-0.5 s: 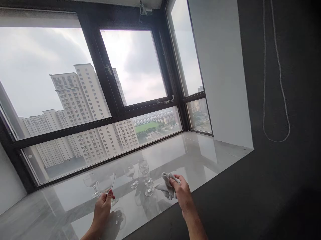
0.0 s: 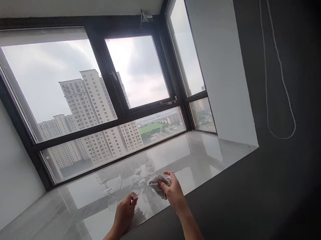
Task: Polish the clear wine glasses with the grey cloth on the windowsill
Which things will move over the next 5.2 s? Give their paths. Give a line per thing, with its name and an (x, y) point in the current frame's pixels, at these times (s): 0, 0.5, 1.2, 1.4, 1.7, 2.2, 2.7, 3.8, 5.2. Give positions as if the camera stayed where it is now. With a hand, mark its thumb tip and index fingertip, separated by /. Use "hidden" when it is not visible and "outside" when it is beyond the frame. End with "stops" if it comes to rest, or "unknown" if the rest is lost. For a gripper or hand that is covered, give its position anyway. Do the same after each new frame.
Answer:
grey cloth: (158, 184) (142, 193) (149, 188) (153, 187) (155, 188) (166, 183) (152, 191) (173, 181) (180, 180)
clear wine glass: (136, 189) (137, 192) (141, 192) (142, 191) (141, 191) (143, 191) (143, 194) (137, 180) (142, 174)
left hand: (135, 197)/(136, 199) (136, 199)/(136, 204) (140, 201)/(140, 204) (140, 201)/(140, 204) (140, 201)/(139, 204) (138, 202)/(139, 203) (139, 204)/(141, 204) (140, 192)/(140, 192) (111, 182)/(109, 189)
right hand: (160, 179)/(163, 174) (145, 193)/(148, 182) (150, 180)/(151, 178) (152, 182)/(152, 179) (157, 180)/(156, 178) (169, 175)/(168, 179) (153, 182)/(155, 181) (175, 174)/(175, 175) (184, 175)/(184, 176)

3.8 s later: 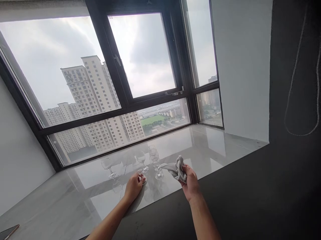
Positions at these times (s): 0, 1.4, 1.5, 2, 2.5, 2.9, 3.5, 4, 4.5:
grey cloth: (177, 170) (184, 170) (184, 170) (183, 169) (181, 170) (175, 166) (170, 171) (166, 173) (159, 176)
clear wine glass: (141, 167) (146, 162) stops
clear wine glass: (108, 167) (108, 167) (108, 168) (109, 166) (141, 177) (143, 175) (149, 176) stops
left hand: (143, 178)/(142, 178) (115, 167)/(114, 174) (109, 169)/(105, 172) (113, 162)/(110, 166) (144, 187)/(144, 185) (144, 181)/(144, 181) (144, 185)/(145, 181) (144, 185)/(145, 182) (145, 187)/(146, 184)
right hand: (180, 163)/(179, 165) (188, 165)/(188, 166) (188, 166)/(187, 167) (187, 165)/(187, 166) (184, 165)/(183, 165) (180, 166)/(178, 160) (171, 170)/(169, 164) (171, 171)/(167, 165) (160, 174)/(159, 168)

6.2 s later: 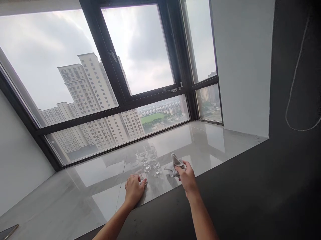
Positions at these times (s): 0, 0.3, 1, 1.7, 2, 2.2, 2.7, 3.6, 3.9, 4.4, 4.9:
clear wine glass: (143, 160) (143, 160) (143, 160) (143, 160) (142, 159) (140, 163) (98, 180) (96, 178) (95, 178) (91, 180) (91, 181)
clear wine glass: (141, 169) (142, 170) (107, 168) (98, 171) stops
left hand: (144, 179)/(140, 182) (146, 179)/(144, 186) (114, 175)/(113, 181) (129, 180)/(131, 181) (145, 177)/(150, 166) (141, 178)/(147, 170) (102, 196)/(107, 185) (102, 189)/(104, 183) (103, 189)/(104, 183) (100, 189)/(100, 183) (98, 187)/(97, 191)
right hand: (176, 164)/(178, 161) (176, 164)/(178, 162) (179, 165)/(181, 163) (180, 165)/(182, 164) (181, 166)/(182, 164) (181, 166)/(182, 164) (180, 166)/(183, 165) (181, 166)/(183, 165) (180, 166)/(183, 166) (180, 166)/(182, 165) (173, 168)/(177, 162)

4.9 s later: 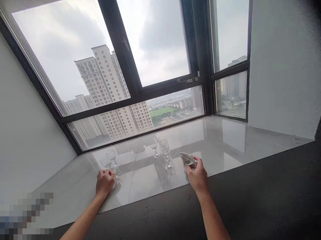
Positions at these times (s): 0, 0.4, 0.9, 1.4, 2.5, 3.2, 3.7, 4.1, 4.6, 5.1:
clear wine glass: (167, 159) (167, 159) (162, 159) (113, 176) (102, 178) stops
clear wine glass: (166, 151) (166, 151) (166, 151) (166, 151) (166, 151) (165, 151) (149, 158) (131, 159) (122, 157) (122, 156)
left hand: (112, 172)/(112, 175) (142, 173)/(145, 174) (167, 174)/(168, 164) (121, 189)/(123, 180) (119, 198)/(119, 188) (172, 164)/(170, 156) (156, 178)/(157, 167) (137, 176)/(138, 167) (129, 169)/(128, 163) unknown
right hand: (187, 163)/(191, 157) (188, 167)/(187, 157) stops

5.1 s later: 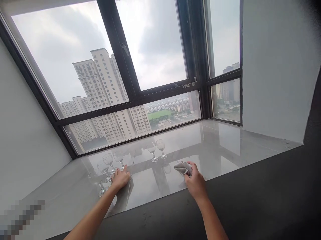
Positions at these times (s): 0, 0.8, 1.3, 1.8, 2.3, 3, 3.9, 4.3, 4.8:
clear wine glass: (152, 151) (150, 153) (121, 165) (116, 167) stops
clear wine glass: (161, 149) (161, 149) (161, 149) (161, 149) (162, 148) (141, 162) (120, 173) (149, 162) (160, 164)
right hand: (187, 171)/(187, 162) (188, 173)/(187, 163) (187, 172)/(187, 163) (187, 172)/(187, 163) (187, 173)/(187, 163) (187, 173)/(186, 163) (187, 173)/(186, 163) (187, 172)/(187, 163) (191, 164)/(192, 160)

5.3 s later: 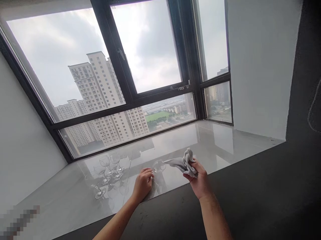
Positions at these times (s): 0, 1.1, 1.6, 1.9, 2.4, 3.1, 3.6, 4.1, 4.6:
grey cloth: (184, 163) (175, 169) (173, 167) (164, 170) (162, 170) (195, 162) stops
clear wine glass: (159, 167) (162, 167) (161, 165) (160, 164) (160, 169) (170, 156) (165, 144) (165, 146) (164, 149)
left hand: (149, 177)/(155, 179) (150, 177)/(157, 176) (153, 180)/(160, 174) (155, 179)/(161, 176) (156, 182)/(156, 180) (168, 168)/(167, 166) (167, 154)/(167, 155) (167, 156)/(166, 156) (166, 159)/(168, 158)
right hand: (190, 161)/(187, 160) (175, 167)/(175, 164) (172, 166)/(174, 163) (165, 170)/(166, 166) (162, 170)/(164, 167) (196, 160)/(198, 159) stops

